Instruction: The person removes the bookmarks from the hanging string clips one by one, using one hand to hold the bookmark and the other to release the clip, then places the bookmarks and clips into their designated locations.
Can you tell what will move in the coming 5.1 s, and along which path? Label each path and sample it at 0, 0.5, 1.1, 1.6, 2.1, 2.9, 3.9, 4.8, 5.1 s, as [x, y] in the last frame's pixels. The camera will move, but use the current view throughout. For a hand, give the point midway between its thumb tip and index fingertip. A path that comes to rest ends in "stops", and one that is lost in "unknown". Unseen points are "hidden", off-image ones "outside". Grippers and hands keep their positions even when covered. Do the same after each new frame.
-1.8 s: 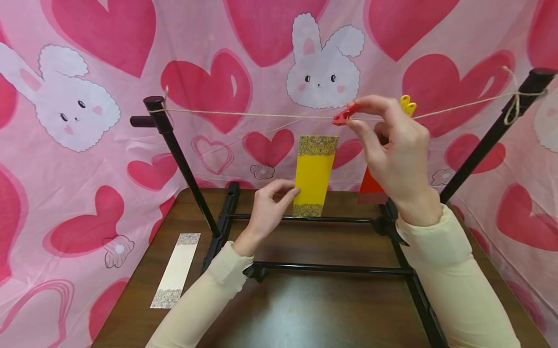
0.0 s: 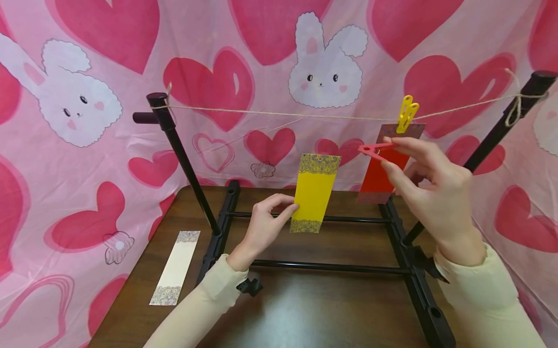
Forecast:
yellow bookmark with patterned ends: [314, 194] [311, 199] [301, 203] [298, 208] [288, 214] [275, 219] [255, 229] [240, 237] [234, 240]
red clothespin: [373, 151] [382, 159] [392, 166] [401, 174] [411, 183] [424, 192] [443, 207] [458, 220] [461, 224]
left hand: [299, 205] [296, 210] [288, 215] [284, 220] [275, 225] [262, 229] [241, 240] [227, 249] [221, 252]
right hand: [389, 154] [400, 164] [413, 171] [422, 177] [432, 187] [446, 200] [466, 214] [477, 225] [480, 228]

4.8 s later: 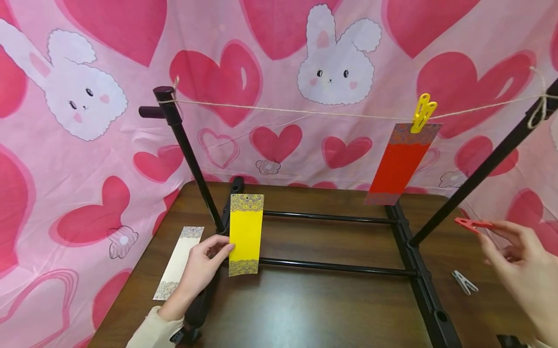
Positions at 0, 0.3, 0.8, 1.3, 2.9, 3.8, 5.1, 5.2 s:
yellow bookmark with patterned ends: [245, 235] [239, 238] [230, 243] [220, 247] [198, 254] [181, 248] [179, 256] [179, 258]
red clothespin: [471, 224] [474, 228] [475, 236] [477, 244] hidden [469, 256] [466, 267] [467, 267]
left hand: [232, 247] [226, 250] [218, 253] [209, 258] [186, 266] [168, 258] stops
right hand: [492, 229] [494, 233] [495, 239] [497, 247] unknown

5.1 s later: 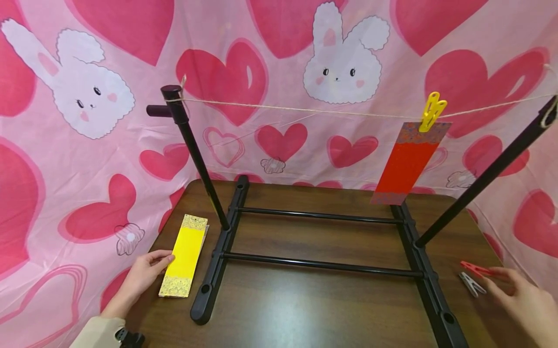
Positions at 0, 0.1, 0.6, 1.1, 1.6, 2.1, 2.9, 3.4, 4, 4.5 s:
red clothespin: [474, 269] [475, 269] [470, 272] [463, 278] [461, 280] [460, 284] stops
left hand: [170, 259] [171, 259] [169, 262] [170, 263] [167, 254] [169, 247] [176, 245] [188, 246] [207, 241] [221, 238]
right hand: [493, 279] [492, 280] [488, 281] [478, 285] [474, 291] [472, 300] [474, 284] [463, 273] [455, 265] [450, 258]

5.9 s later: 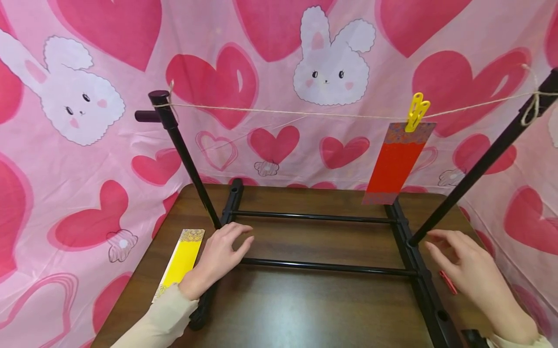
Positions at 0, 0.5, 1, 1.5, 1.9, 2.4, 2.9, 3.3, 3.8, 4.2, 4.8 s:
left hand: [252, 237] [265, 233] [275, 228] [286, 225] [300, 219] [321, 211] [340, 203] [353, 196] [365, 187] [374, 182] [378, 182]
right hand: [432, 244] [430, 241] [429, 236] [428, 229] [426, 223] [427, 213] [430, 201] [431, 186] [435, 163] [446, 127] [425, 100]

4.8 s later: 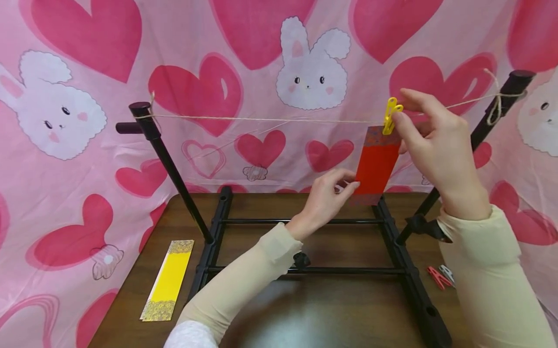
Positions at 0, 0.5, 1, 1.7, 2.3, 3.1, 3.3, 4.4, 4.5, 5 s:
red bookmark with patterned ends: [376, 168] [375, 166] [374, 164] [374, 163] [373, 163] [370, 169] [368, 171] [356, 182] [355, 184] [351, 190]
yellow clothespin: [391, 116] [390, 114] [390, 112] [391, 114] [394, 108] [404, 106] [409, 113] [428, 142] [427, 145] [422, 155]
left hand: [361, 182] [363, 180] [361, 175] [359, 176] [358, 175] [356, 181] [354, 184] [342, 195] [341, 197] [336, 203]
right hand: [398, 102] [393, 101] [395, 102] [399, 101] [406, 94] [418, 93] [423, 100] [436, 137] [437, 140] [438, 154]

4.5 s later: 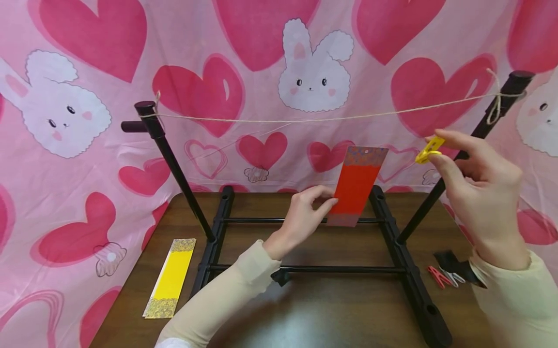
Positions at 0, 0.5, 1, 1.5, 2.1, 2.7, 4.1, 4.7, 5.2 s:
red bookmark with patterned ends: [355, 188] [350, 194] [348, 202] [343, 208] [335, 212] [327, 217] [308, 230] [297, 233] [286, 235]
yellow clothespin: [429, 150] [423, 161] [422, 168] [424, 176] [429, 183] [437, 193] [442, 214] [439, 223] [440, 230]
left hand: [340, 200] [335, 207] [332, 214] [329, 219] [321, 224] [314, 229] [295, 242] [286, 246] [276, 248]
right hand: [438, 145] [439, 160] [441, 171] [445, 181] [450, 193] [458, 204] [463, 225] [459, 232] [459, 240]

